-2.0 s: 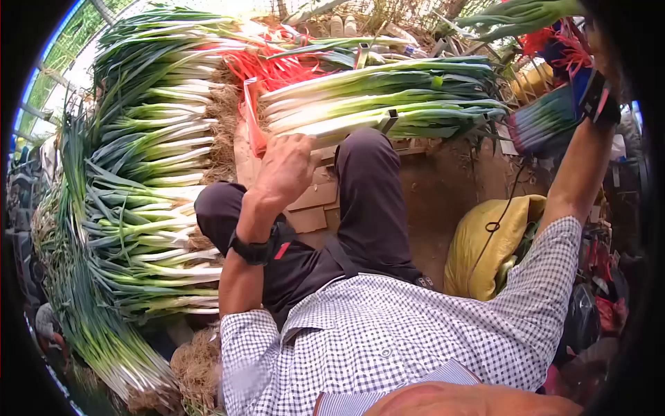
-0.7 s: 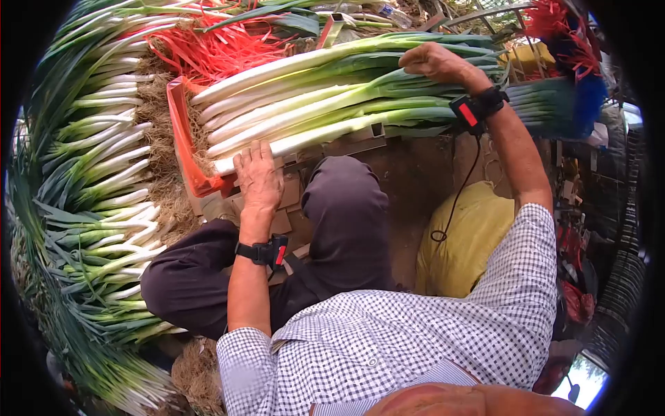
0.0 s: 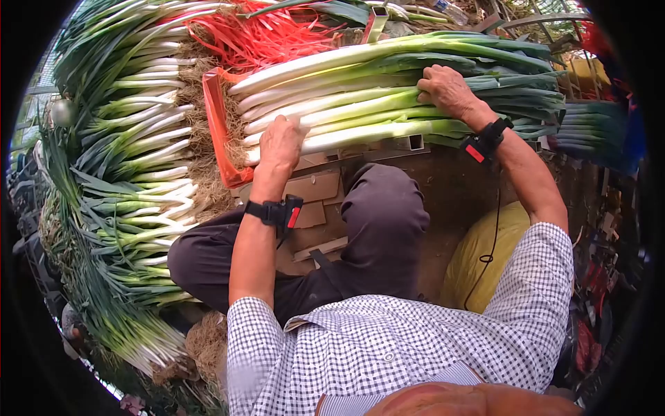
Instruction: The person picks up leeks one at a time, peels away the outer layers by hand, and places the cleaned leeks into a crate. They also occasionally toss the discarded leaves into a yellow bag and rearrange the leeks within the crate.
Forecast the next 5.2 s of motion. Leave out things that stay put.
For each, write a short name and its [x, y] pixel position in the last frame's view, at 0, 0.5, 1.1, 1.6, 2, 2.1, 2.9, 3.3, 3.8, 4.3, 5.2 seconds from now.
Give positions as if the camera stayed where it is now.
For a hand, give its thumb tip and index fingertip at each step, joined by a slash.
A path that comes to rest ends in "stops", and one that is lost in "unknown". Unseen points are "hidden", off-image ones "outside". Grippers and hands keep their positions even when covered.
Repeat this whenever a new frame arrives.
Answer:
long leek with dark leaves: [364, 108] [364, 111] [218, 232] hidden hidden hidden hidden hidden hidden hidden hidden
thick leek with green leaves: hidden hidden [142, 255] [141, 237] [119, 266] [118, 289] hidden hidden [72, 314] [59, 269] [381, 35]
peeled leek layer with long leaf: hidden hidden hidden hidden hidden hidden [100, 359] [74, 371] hidden hidden [152, 206]
left hand: [307, 129]/[293, 125] [301, 124]/[302, 118] [143, 240]/[147, 239] [155, 225]/[158, 226] [121, 256]/[130, 249] [127, 266]/[136, 249] [61, 359]/[53, 344] [91, 373]/[81, 364] unknown
right hand: [421, 98]/[427, 91] [425, 97]/[428, 88] [189, 204]/[156, 166] [198, 198]/[189, 199] [158, 278]/[132, 262] [131, 289]/[117, 282] [81, 367]/[63, 340] [84, 341]/[74, 316] [125, 308]/[120, 290] [99, 290]/[97, 275] unknown

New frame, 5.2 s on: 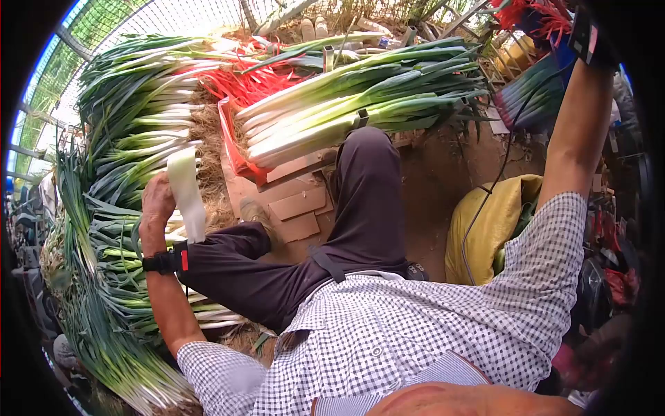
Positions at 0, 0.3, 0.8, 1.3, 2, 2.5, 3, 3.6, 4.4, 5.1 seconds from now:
thick leek with green leaves: [323, 51] [359, 48] [330, 112] [350, 112] [338, 119] hidden hidden hidden hidden hidden
peeled leek layer with long leaf: [179, 172] [271, 208] [305, 139] [294, 143] [253, 120] [186, 124] [581, 240] [521, 238] hidden hidden
left hand: [179, 182]/[175, 179] [260, 212]/[261, 210] [288, 139]/[289, 124] [280, 151]/[274, 149] [250, 127]/[250, 128] [169, 107]/[184, 100] [432, 186]/[435, 172] [286, 138]/[290, 133] [241, 322]/[243, 322] [223, 287]/[228, 283]

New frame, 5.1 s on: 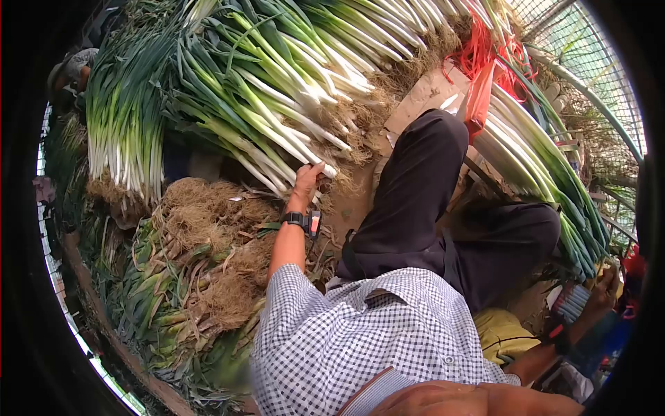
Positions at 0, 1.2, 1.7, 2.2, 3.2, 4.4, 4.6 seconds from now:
leek with short pale leaves: [268, 130] [336, 67] [434, 19] [468, 81] [627, 190] [569, 175] [561, 172]
narrow green leek leaf: hidden hidden outside [280, 71] [434, 84] [514, 165] [524, 159]
left hand: [321, 162]/[326, 163] [407, 188]/[392, 166] [194, 37]/[140, 24] [307, 78]/[289, 76] [417, 80]/[428, 68] [505, 156]/[511, 153] [512, 152]/[520, 146]
right hand: [610, 272]/[614, 265] [333, 61]/[335, 62] [511, 89]/[503, 59] [502, 119]/[503, 96] [626, 187]/[623, 183] [566, 183]/[568, 178] [558, 182]/[561, 179]

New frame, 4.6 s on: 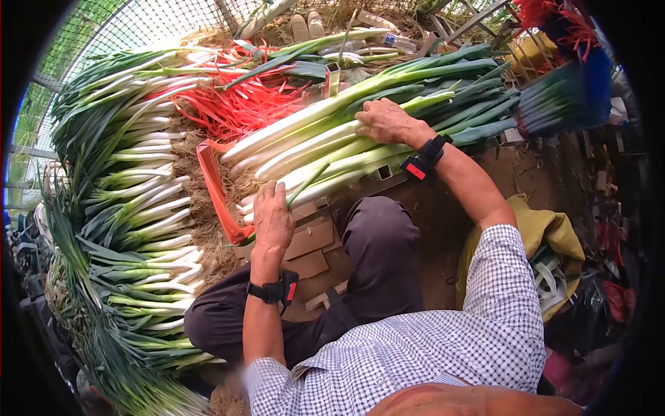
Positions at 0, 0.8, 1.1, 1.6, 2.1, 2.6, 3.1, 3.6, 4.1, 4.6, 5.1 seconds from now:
leek with short pale leaves: [343, 133] [323, 128] [328, 132] [342, 129] [325, 140] hidden hidden hidden hidden hidden hidden
narrow green leek leaf: [301, 187] [306, 198] [306, 198] [269, 150] [273, 155] [260, 286] [275, 297] [228, 305] hidden hidden hidden
torn green leaf piece: hidden hidden hidden hidden hidden hidden [439, 133] [333, 165] hidden hidden hidden
left hand: [283, 206]/[283, 186] [286, 211]/[287, 189] [287, 211]/[287, 189] [269, 168]/[265, 166] [268, 171]/[264, 169] [172, 277]/[186, 233] [277, 308]/[273, 306] [235, 307]/[236, 308] [192, 353]/[177, 343] [252, 330]/[254, 334] [250, 343]/[250, 344]
right hand: [363, 130]/[364, 118] [359, 115]/[351, 107] [383, 113]/[375, 103] [372, 118]/[378, 114] [368, 116]/[373, 111] [213, 251]/[219, 242] [492, 88]/[482, 76] [326, 117]/[329, 102] [320, 213]/[296, 169] [541, 257]/[540, 253] [531, 234]/[532, 234]

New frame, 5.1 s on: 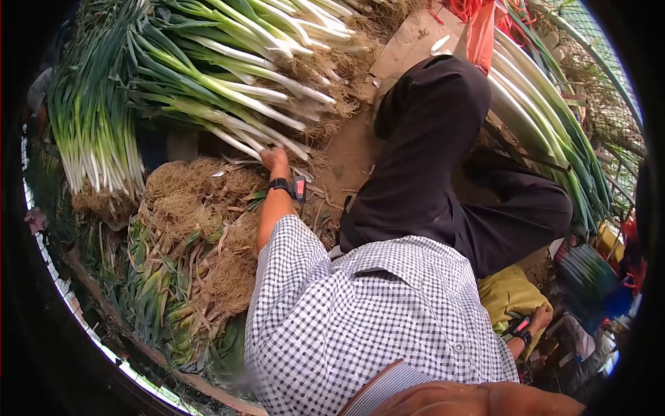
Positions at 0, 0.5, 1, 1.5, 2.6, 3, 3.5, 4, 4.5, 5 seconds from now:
slender pale leek: [231, 122] [233, 126] [265, 115] [289, 142] [211, 112] [189, 92] outside outside hidden [615, 166]
peeled leek layer with short leaf: hidden hidden hidden hidden outside hidden [603, 252] [528, 267] [522, 273] [556, 297]
left hand: [275, 147]/[271, 148] [263, 137]/[265, 133] [305, 109]/[320, 95] [271, 152]/[309, 123] [145, 116]/[168, 77] [109, 160]/[119, 131] [136, 82]/[172, 40] outside unknown
right hand: [545, 300]/[542, 302] [555, 272]/[554, 275] [534, 151]/[536, 122] [377, 109]/[367, 92] outside unknown

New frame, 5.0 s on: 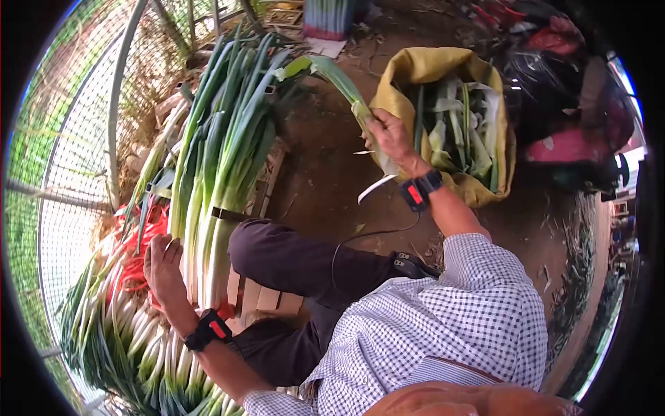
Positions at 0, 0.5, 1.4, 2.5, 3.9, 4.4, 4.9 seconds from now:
pair of rooted leeks: hidden hidden [313, 409] outside outside outside hidden
left hand: [157, 246]/[161, 237] [143, 326]/[145, 317] [311, 379]/[312, 376] outside/[247, 409] outside/[246, 415] [248, 414]/[245, 412] unknown
right hand: [370, 120]/[363, 114] [465, 126]/[461, 117] [422, 99]/[423, 92] [250, 415]/outside [222, 409]/[218, 408] outside/[220, 413] outside

